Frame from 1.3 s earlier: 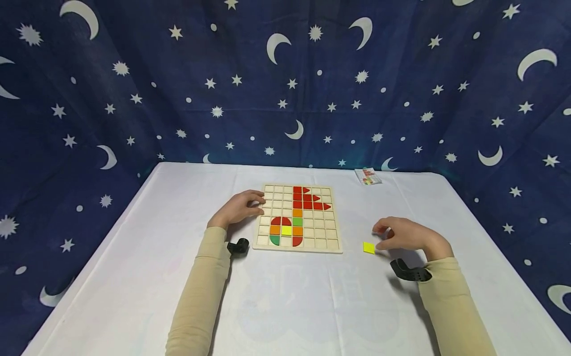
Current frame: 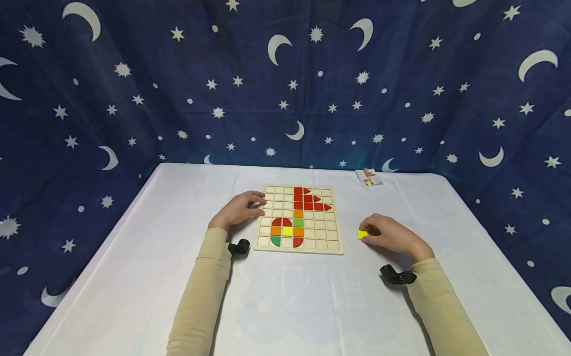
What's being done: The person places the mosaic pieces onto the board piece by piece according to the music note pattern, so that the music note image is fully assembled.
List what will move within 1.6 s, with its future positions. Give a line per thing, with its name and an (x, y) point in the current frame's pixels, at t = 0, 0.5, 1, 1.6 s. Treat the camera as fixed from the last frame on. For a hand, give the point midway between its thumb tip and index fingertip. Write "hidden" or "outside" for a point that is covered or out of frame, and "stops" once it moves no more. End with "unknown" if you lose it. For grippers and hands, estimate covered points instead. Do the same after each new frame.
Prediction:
yellow square mosaic tile: (362, 234) (325, 233) (285, 240) (286, 242)
right hand: (365, 238) (326, 236) (288, 243) (290, 244)

